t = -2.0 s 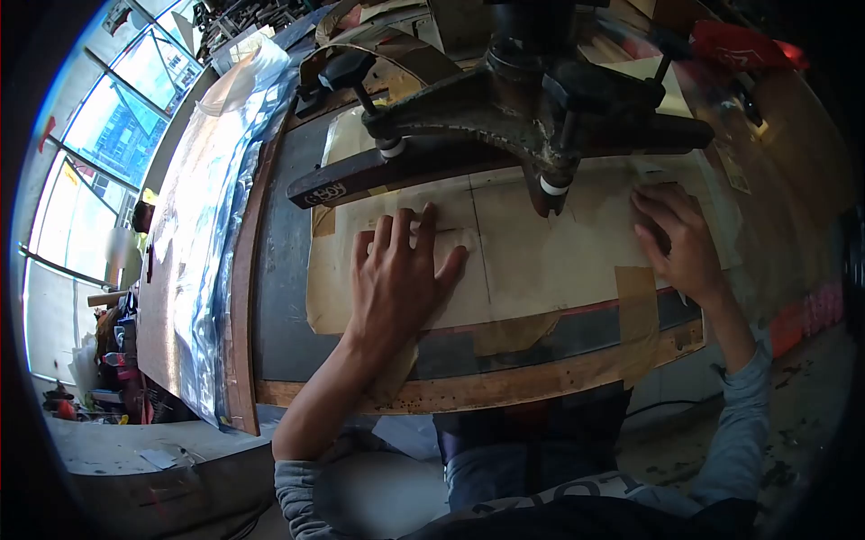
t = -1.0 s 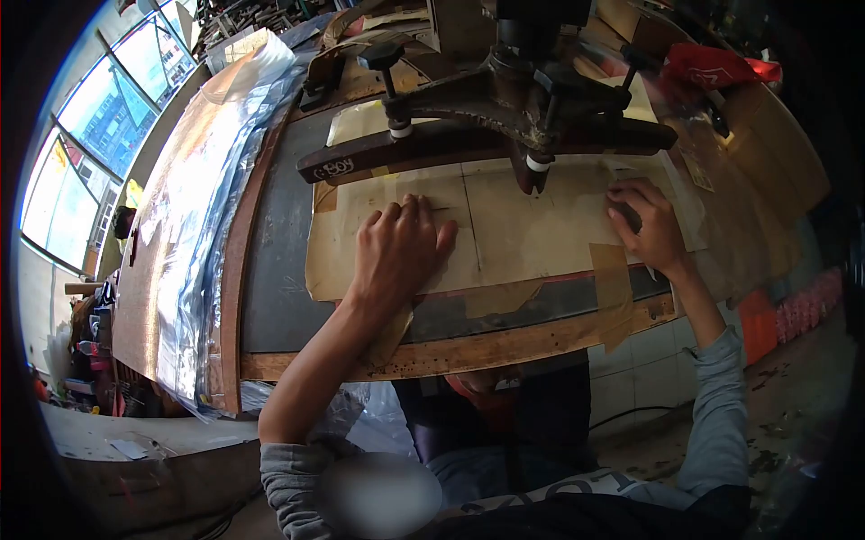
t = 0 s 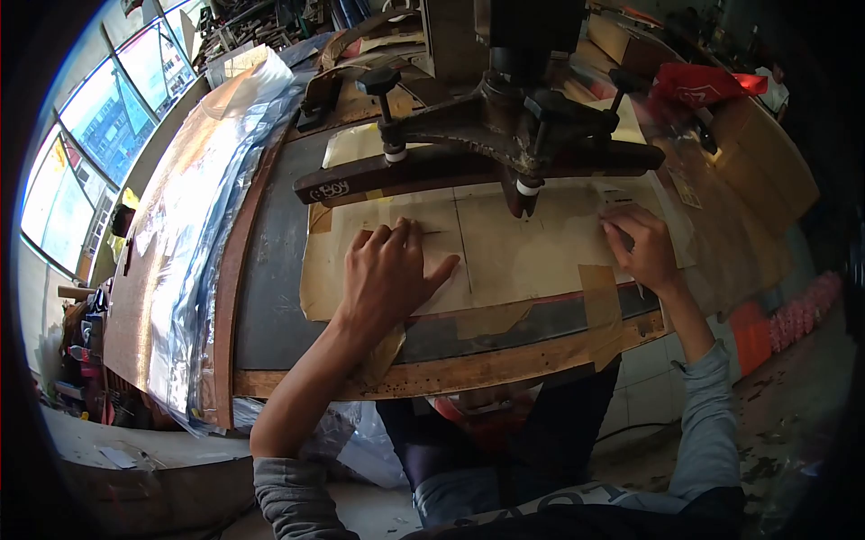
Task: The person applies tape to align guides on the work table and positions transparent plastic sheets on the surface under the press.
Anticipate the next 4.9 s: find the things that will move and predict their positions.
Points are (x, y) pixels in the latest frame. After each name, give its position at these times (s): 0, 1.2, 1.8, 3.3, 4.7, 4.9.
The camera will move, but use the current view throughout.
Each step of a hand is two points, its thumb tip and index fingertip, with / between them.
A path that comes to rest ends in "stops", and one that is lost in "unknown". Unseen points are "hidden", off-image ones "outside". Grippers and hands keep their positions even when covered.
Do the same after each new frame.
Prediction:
left hand: (447, 262)/(412, 229) (445, 270)/(412, 224) (444, 270)/(413, 220) (436, 267)/(405, 213) stops
right hand: (609, 228)/(608, 218) (601, 239)/(599, 213) (601, 237)/(597, 210) (602, 234)/(592, 200) stops

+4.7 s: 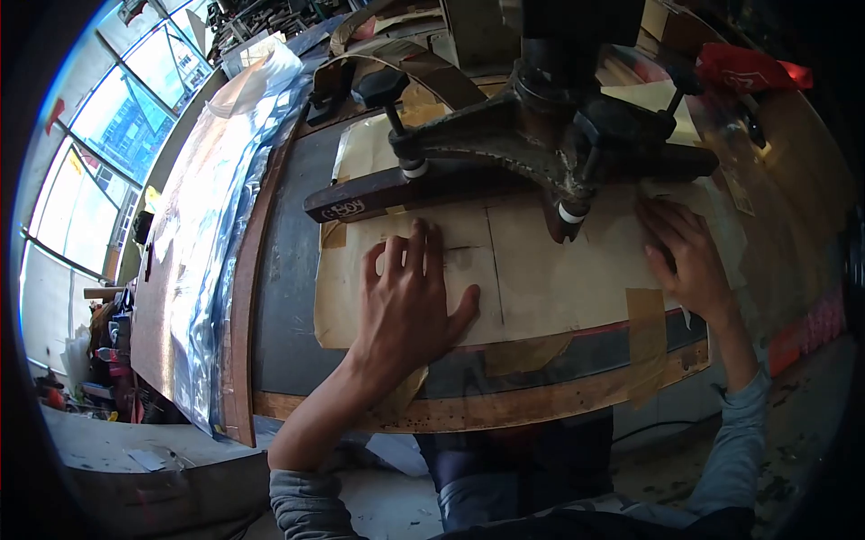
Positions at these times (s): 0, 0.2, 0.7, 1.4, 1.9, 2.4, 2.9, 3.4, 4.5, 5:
transparent plastic sheet: (549, 310) (550, 311) (550, 311) (549, 308) (550, 309) (549, 309) (549, 302) (559, 327) (536, 367) (546, 371)
left hand: (465, 290)/(427, 228) (465, 290)/(428, 228) (465, 292)/(426, 231) (464, 287)/(427, 227) (467, 288)/(429, 229) (463, 286)/(428, 225) (462, 282)/(429, 226) (486, 368)/(468, 329) (472, 417)/(460, 385) (470, 418)/(460, 390)
right hand: (653, 249)/(645, 210) (653, 249)/(646, 211) (652, 250)/(649, 217) (652, 250)/(646, 212) (652, 249)/(645, 211) (650, 248)/(644, 211) (650, 249)/(645, 210) (641, 255)/(645, 236) (658, 384)/(654, 347) (658, 384)/(654, 349)

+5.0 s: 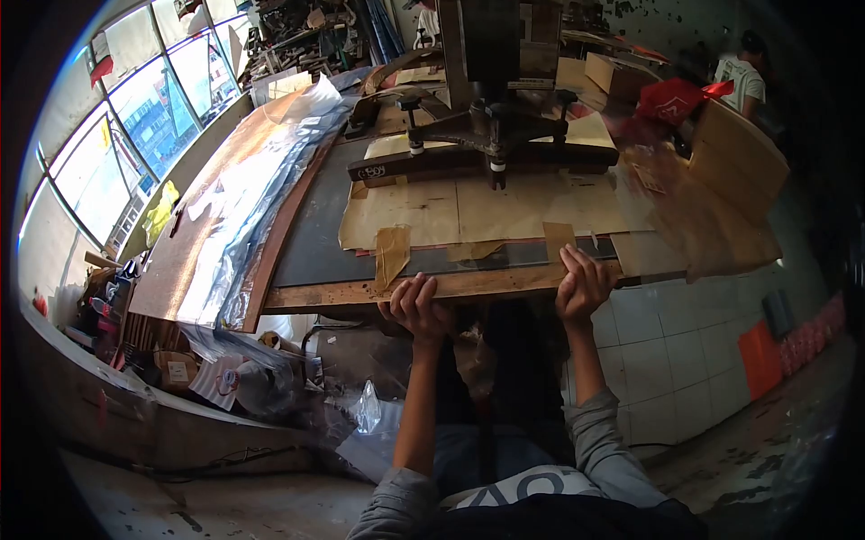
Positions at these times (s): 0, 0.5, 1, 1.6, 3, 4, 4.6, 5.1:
transparent plastic sheet: (487, 256) (486, 257) (488, 257) (486, 257) (472, 267) (477, 291) (506, 251) (502, 248)
left hand: (436, 299)/(430, 279) (434, 298)/(431, 280) (435, 298)/(431, 281) (435, 298)/(431, 281) (430, 292)/(430, 281) (409, 320)/(412, 309) (431, 256)/(413, 209) (423, 256)/(429, 239)
right hand: (572, 270)/(565, 250) (571, 270)/(565, 250) (571, 270)/(565, 250) (571, 270)/(565, 251) (530, 273)/(515, 257) (552, 368)/(539, 345) (586, 247)/(596, 213) (592, 237)/(593, 229)

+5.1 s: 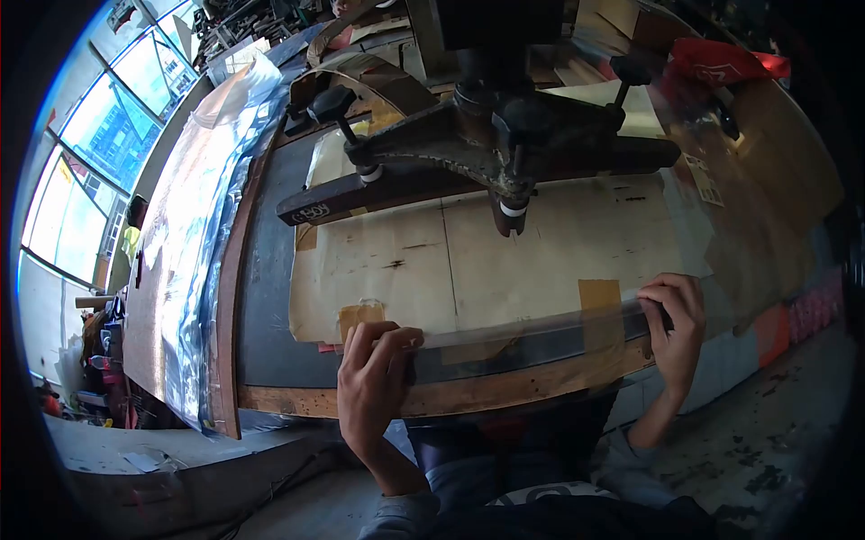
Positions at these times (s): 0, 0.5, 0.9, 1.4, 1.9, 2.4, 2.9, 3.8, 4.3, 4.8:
transparent plastic sheet: (520, 337) (522, 343) (524, 342) (501, 425) (503, 431) (562, 423) (561, 445) (580, 418) (539, 418) (355, 357)
left hand: (406, 350)/(410, 331) (392, 346)/(389, 342) (387, 350)/(383, 342) (410, 445)/(388, 443) (512, 446)/(489, 442) (465, 446)/(442, 442) (304, 440)/(314, 441) (482, 423)/(461, 398) (428, 419)/(416, 430) (204, 348)/(208, 355)
right hand: (644, 301)/(648, 295) (647, 298)/(649, 294) (644, 300)/(647, 297) (594, 483)/(582, 441) (509, 463)/(520, 449) (704, 391)/(682, 385) (770, 392)/(762, 376) (734, 360)/(736, 336) (712, 362)/(713, 339) (618, 261)/(622, 240)

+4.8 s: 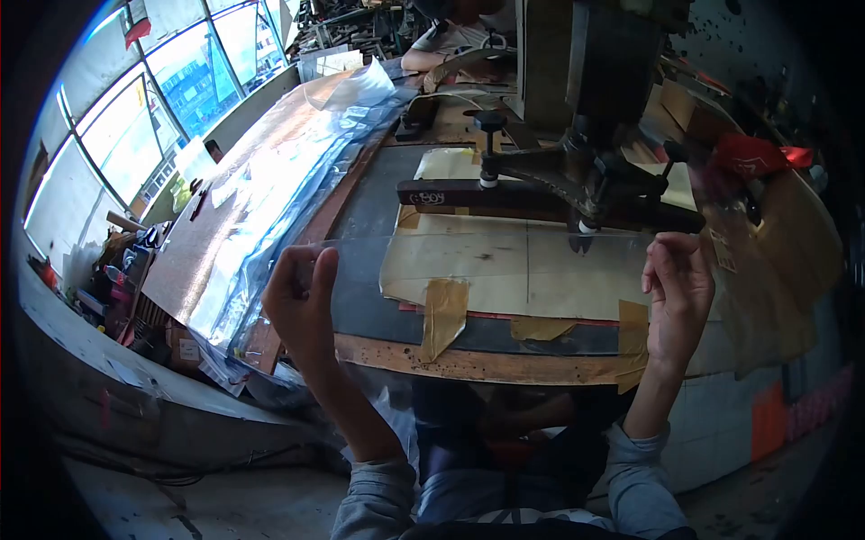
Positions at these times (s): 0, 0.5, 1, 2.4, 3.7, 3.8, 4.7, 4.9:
transparent plastic sheet: (493, 270) (467, 255) (462, 261) (556, 336) stops
left hand: (331, 247)/(325, 257) (328, 232)/(331, 241) (333, 237)/(334, 247) (474, 310)/(451, 296) (477, 313)/(470, 297) (474, 313)/(468, 302) (477, 310)/(475, 301) (478, 317)/(470, 306)
right hand: (657, 247)/(659, 236) (629, 224)/(628, 213) (609, 246)/(600, 237) (656, 316)/(656, 312) (649, 316)/(652, 309) stops

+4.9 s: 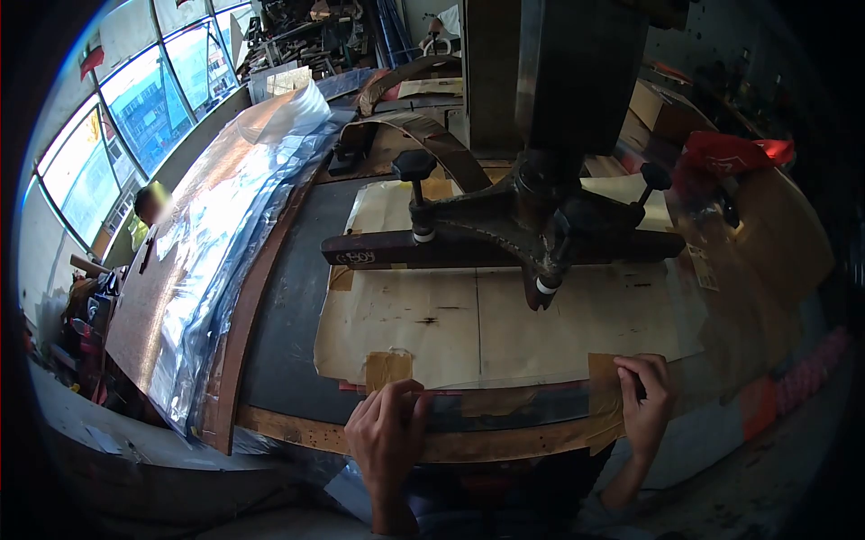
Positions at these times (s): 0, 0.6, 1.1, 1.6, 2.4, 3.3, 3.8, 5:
left hand: (424, 395)/(414, 386) (428, 395)/(423, 380) (430, 393)/(419, 382) (430, 396)/(418, 384) (434, 396)/(418, 395) (425, 396)/(416, 396) (443, 401)/(417, 394) (438, 395)/(416, 393)

